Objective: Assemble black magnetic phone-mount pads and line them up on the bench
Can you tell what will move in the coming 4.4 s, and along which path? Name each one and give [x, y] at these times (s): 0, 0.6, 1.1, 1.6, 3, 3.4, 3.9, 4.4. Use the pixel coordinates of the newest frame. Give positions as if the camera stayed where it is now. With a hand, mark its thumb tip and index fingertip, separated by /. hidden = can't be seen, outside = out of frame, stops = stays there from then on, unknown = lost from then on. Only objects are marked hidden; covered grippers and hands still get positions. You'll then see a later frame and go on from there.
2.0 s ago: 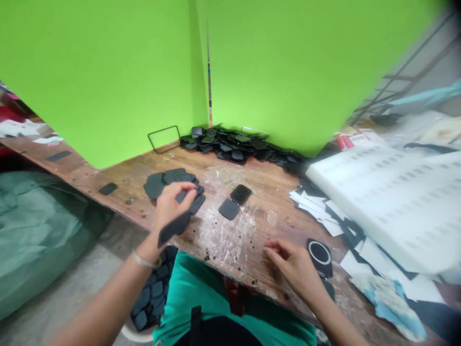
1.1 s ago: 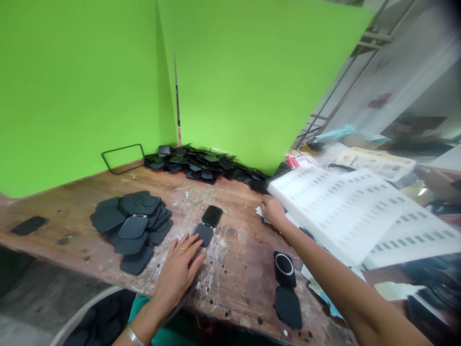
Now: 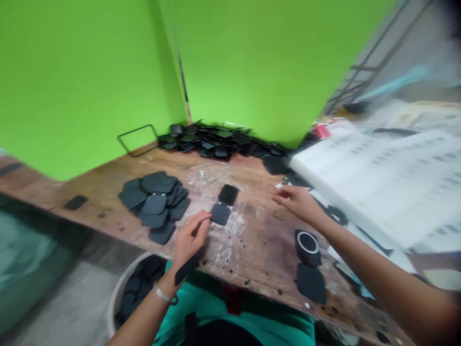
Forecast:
black cover sheet with embossed circle: [189, 267] [213, 273] [225, 279] [239, 286] [369, 242] [337, 244] [300, 250] [267, 262]
black hinged mount with silver magnet ring: [310, 264] [310, 264] [310, 264] [310, 264] [313, 257] [283, 244] [250, 253] [246, 274]
left hand: [205, 224]/[210, 219] [243, 232]/[237, 222] [249, 234]/[241, 221] [264, 235]/[258, 229] [320, 285]/[328, 251] [287, 265]/[291, 262] [267, 255]/[258, 245] [254, 272]/[261, 265]
right hand: [274, 198]/[274, 202] [250, 273]/[238, 273] [252, 274]/[248, 252] [271, 287]/[257, 284] [377, 245]/[372, 245] [347, 244]/[344, 248] [308, 249]/[304, 248] [271, 256]/[268, 255]

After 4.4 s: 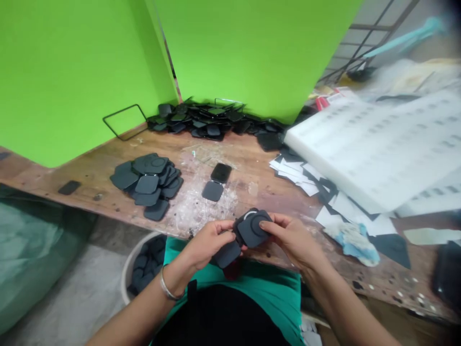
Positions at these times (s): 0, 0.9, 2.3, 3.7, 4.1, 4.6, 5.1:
black cover sheet with embossed circle: [254, 229] [251, 230] [251, 231] [255, 235] [262, 241] [254, 229] [135, 162]
black hinged mount with silver magnet ring: [236, 241] [236, 244] [236, 245] [242, 248] [246, 254] [237, 244] [123, 166]
left hand: [242, 237]/[250, 232] [241, 239]/[250, 236] [241, 236]/[249, 236] [247, 239]/[255, 239] [251, 244]/[257, 245] [238, 235]/[248, 238] [126, 168]/[126, 162]
right hand: [258, 222]/[257, 223] [252, 223]/[251, 224] [253, 225]/[255, 227] [258, 230]/[265, 232] [260, 234]/[265, 226] [270, 213]/[263, 228] [247, 228]/[247, 237]

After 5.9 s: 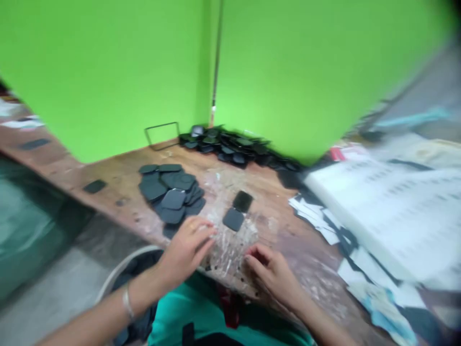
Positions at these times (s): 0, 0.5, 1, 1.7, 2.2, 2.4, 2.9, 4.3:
black hinged phone-mount pad: [238, 210] [238, 210] [238, 210] [236, 212] [233, 230] [228, 228] stops
black hinged phone-mount pad: hidden hidden hidden [277, 201] [251, 243] [254, 243] [248, 239] [248, 239]
black hinged phone-mount pad: hidden hidden hidden hidden hidden hidden [277, 177] [267, 250]
left hand: [209, 239]/[218, 232] [232, 232]/[233, 215] [234, 235]/[236, 221] [237, 231]/[240, 209] [238, 242]/[240, 229] [242, 253]/[255, 236] [243, 254]/[251, 235] [247, 254]/[251, 238]
right hand: [247, 255]/[246, 263] [298, 205]/[292, 199] [285, 180]/[277, 174] [294, 191]/[296, 192] [261, 216]/[265, 222] [273, 190]/[273, 191] [277, 175]/[275, 172] [266, 276]/[262, 248]

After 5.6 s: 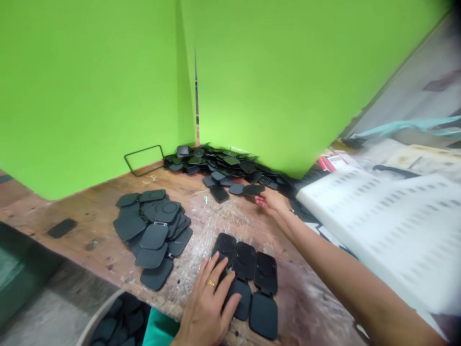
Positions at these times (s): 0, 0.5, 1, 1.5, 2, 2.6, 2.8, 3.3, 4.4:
black hinged phone-mount pad: [246, 190] [313, 281] [297, 301] [294, 300] [289, 300] stops
black hinged phone-mount pad: [215, 188] [215, 188] [215, 188] [215, 188] [215, 188] [215, 190] [218, 197] [335, 318] [318, 313]
left hand: [231, 292]/[236, 273] [237, 291]/[242, 273] outside/[302, 317] outside/[300, 318] [254, 311]/[259, 285] [221, 282]/[223, 262] [223, 282]/[224, 262] [242, 291]/[248, 271] [295, 332]/[303, 308]
right hand: [259, 184]/[258, 184] [321, 252]/[316, 249] [308, 276]/[298, 262] [299, 294]/[287, 271] [295, 283]/[287, 264] [213, 200]/[215, 199] [232, 205]/[230, 207] [373, 307]/[360, 309] [312, 315]/[302, 284]

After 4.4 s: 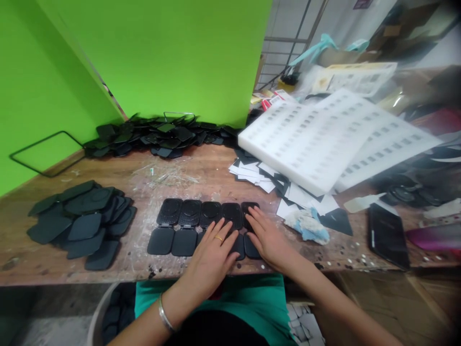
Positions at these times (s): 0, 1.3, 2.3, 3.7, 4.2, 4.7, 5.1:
small white glue bottle: [362, 203] [362, 203] [291, 199] [267, 191] [268, 191] [276, 202] [258, 201]
left hand: [234, 249]/[240, 232] [204, 245]/[205, 220] [263, 253]/[254, 227] stops
right hand: [249, 233]/[241, 215] [343, 205]/[346, 204] [281, 206]/[284, 200] [265, 189]/[269, 190] [267, 191]/[270, 194] [272, 201]/[276, 204] [256, 201]/[259, 202]

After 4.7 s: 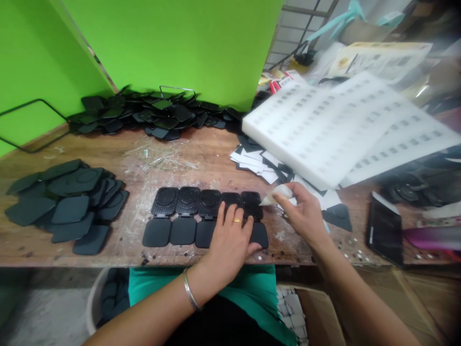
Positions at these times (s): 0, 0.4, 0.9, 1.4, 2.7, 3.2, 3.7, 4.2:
small white glue bottle: [279, 194] [261, 192] [271, 182] [279, 194] [242, 195] [238, 181] [245, 197] [227, 182]
left hand: [260, 244]/[252, 216] [259, 245]/[252, 215] [260, 245]/[252, 216] [261, 246]/[254, 217] [231, 242]/[227, 218] [230, 241]/[227, 218] [230, 243]/[228, 219] [207, 239]/[207, 219]
right hand: [276, 193]/[279, 196] [259, 192]/[261, 193] [268, 183]/[272, 184] [279, 188]/[282, 191] [240, 194]/[244, 195] [236, 182]/[241, 182] [245, 191]/[249, 192] [228, 176]/[233, 178]

